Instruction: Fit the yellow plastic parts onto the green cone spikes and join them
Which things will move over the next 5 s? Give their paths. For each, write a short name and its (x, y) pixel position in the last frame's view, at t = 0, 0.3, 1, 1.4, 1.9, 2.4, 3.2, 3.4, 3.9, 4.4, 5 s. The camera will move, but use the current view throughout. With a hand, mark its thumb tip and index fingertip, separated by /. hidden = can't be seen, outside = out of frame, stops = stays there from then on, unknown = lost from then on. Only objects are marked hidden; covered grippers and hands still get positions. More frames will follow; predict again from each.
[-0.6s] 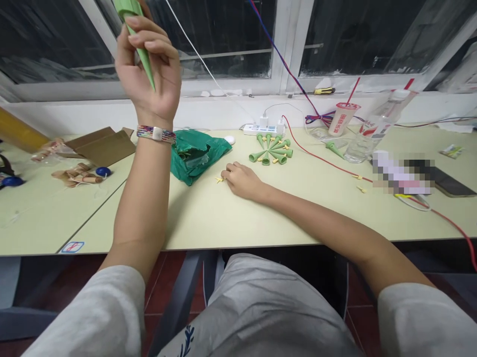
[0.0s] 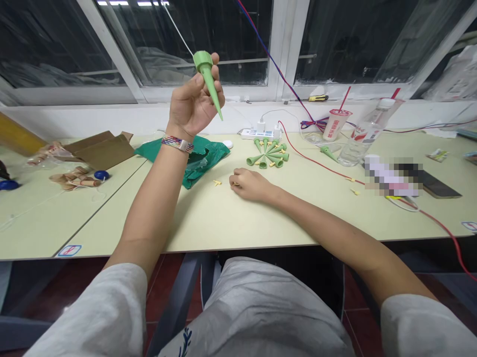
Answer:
green cone spike: (209, 81) (217, 103) (232, 127) (236, 130) (244, 133) (257, 139) (265, 156) (264, 155) (260, 151) (263, 157) (262, 156)
thin yellow plastic pin: (229, 174) (235, 171) (239, 121) (242, 125) (248, 127) (262, 133) hidden hidden hidden hidden hidden
yellow plastic valve piece: (354, 191) (354, 191) (354, 191) (354, 191) (354, 191) (354, 191) (322, 184) (315, 182) (270, 150) stops
left hand: (196, 77)/(213, 55) (214, 96)/(220, 82) (231, 111)/(232, 101) (215, 88)/(220, 94) (245, 133)/(243, 117) (261, 140)/(259, 129) (268, 162)/(271, 152) (268, 161)/(270, 151) (266, 155)/(270, 148) stops
right hand: (234, 186)/(233, 187) (237, 172)/(235, 174) (239, 123)/(239, 121) (242, 126)/(243, 127) (246, 126)/(250, 131) (259, 135)/(263, 137) (345, 185)/(341, 188) (320, 183)/(316, 184) (275, 153)/(273, 147) (272, 155)/(273, 149) (275, 153)/(276, 149)

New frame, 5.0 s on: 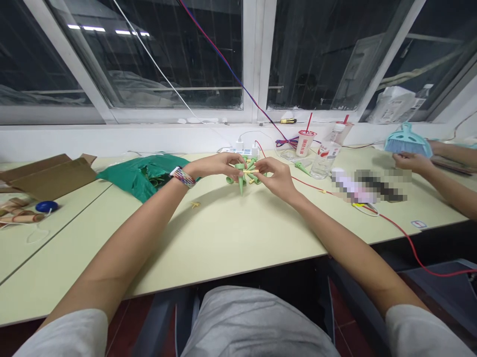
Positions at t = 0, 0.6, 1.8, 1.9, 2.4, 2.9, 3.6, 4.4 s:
green cone spike: (241, 177) (242, 177) (241, 178) (242, 178) (242, 174) (243, 175) (241, 179) (250, 168)
right hand: (253, 173)/(254, 169) (250, 177)/(254, 174) (250, 176)/(254, 175) (250, 178)/(254, 177) (255, 177)/(252, 182) (256, 165)/(254, 182) (252, 172)/(253, 180) (256, 163)/(261, 180)

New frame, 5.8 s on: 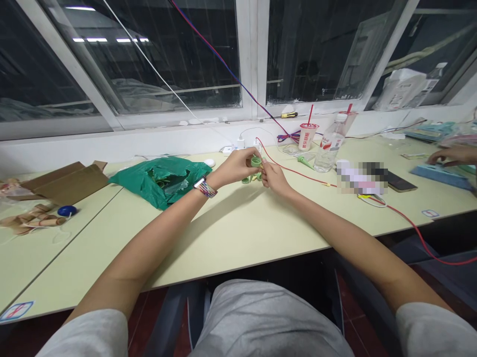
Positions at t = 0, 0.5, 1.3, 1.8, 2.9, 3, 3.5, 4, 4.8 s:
green cone spike: (255, 164) (259, 165) (253, 168) (250, 175) (228, 168) (228, 170) (231, 173) stops
left hand: (259, 170)/(261, 163) (259, 171)/(264, 164) (258, 169)/(253, 162) (256, 175)/(252, 165) (232, 169)/(225, 170) (231, 170)/(224, 172) (228, 172)/(222, 179) (227, 172)/(232, 170) (227, 171)/(233, 170)
right hand: (259, 154)/(266, 171) (262, 154)/(268, 169) (255, 165)/(262, 165) (253, 173)/(261, 172) (262, 169)/(262, 165) (262, 170)/(261, 165) (263, 170)/(262, 166) (276, 164)/(271, 162) (301, 168)/(299, 161)

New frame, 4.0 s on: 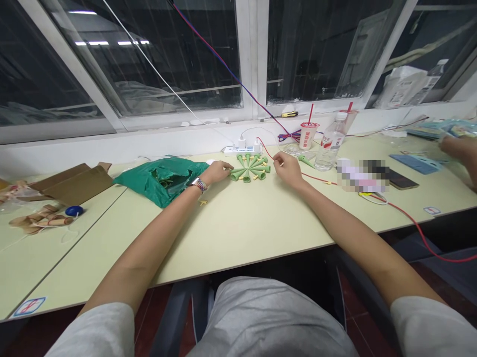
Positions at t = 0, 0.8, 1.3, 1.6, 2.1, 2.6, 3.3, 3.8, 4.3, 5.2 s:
green cone spike: (305, 160) (300, 159) (300, 158) (299, 156) (251, 164) (212, 135) (217, 138) (234, 160) (231, 165) (231, 166)
thin yellow plastic pin: (203, 202) (203, 202) (203, 202) (203, 202) (203, 202) (203, 202) (226, 176) (242, 157) (239, 161) (237, 164)
left hand: (228, 172)/(233, 169) (228, 171)/(234, 169) (226, 168)/(232, 165) (225, 155)/(231, 154) (253, 168)/(252, 169) (216, 132)/(216, 124) (222, 144)/(224, 124) (238, 165)/(239, 153) (238, 168)/(233, 156) (235, 166)/(231, 158)
right hand: (276, 163)/(272, 161) (301, 166)/(299, 160) (305, 165)/(302, 160) (304, 163)/(300, 158) (250, 173)/(252, 170) (216, 208)/(213, 207) (226, 191)/(222, 191) (241, 159)/(244, 156) (237, 161)/(244, 158) (234, 164)/(240, 165)

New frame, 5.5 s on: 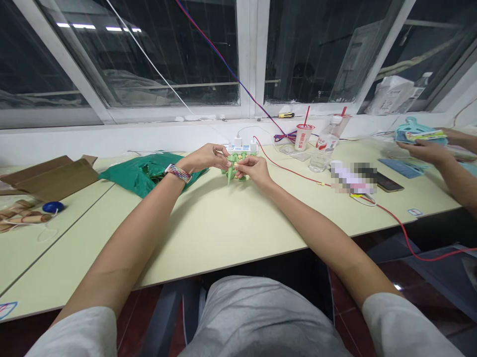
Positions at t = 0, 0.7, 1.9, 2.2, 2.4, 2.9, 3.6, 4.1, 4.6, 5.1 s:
green cone spike: (231, 167) (233, 167) (237, 157) (234, 154) (236, 156) (237, 159) (237, 162) (240, 165) stops
yellow plastic valve piece: (323, 183) (323, 183) (260, 163) (240, 156) (242, 158) (244, 160) stops
left hand: (233, 167)/(228, 158) (237, 168)/(236, 160) (245, 165)/(245, 159) (241, 163)/(240, 157) (241, 165)/(241, 159) (245, 167)/(244, 161) (246, 165)/(245, 157) (250, 168)/(247, 163) unknown
right hand: (232, 165)/(239, 166) (236, 165)/(240, 165) (264, 165)/(262, 165) (248, 159)/(247, 160) (251, 162)/(249, 163) (247, 161)/(248, 160) (247, 160)/(246, 160) (246, 163)/(245, 162) (247, 164)/(245, 163) (245, 162)/(249, 162)

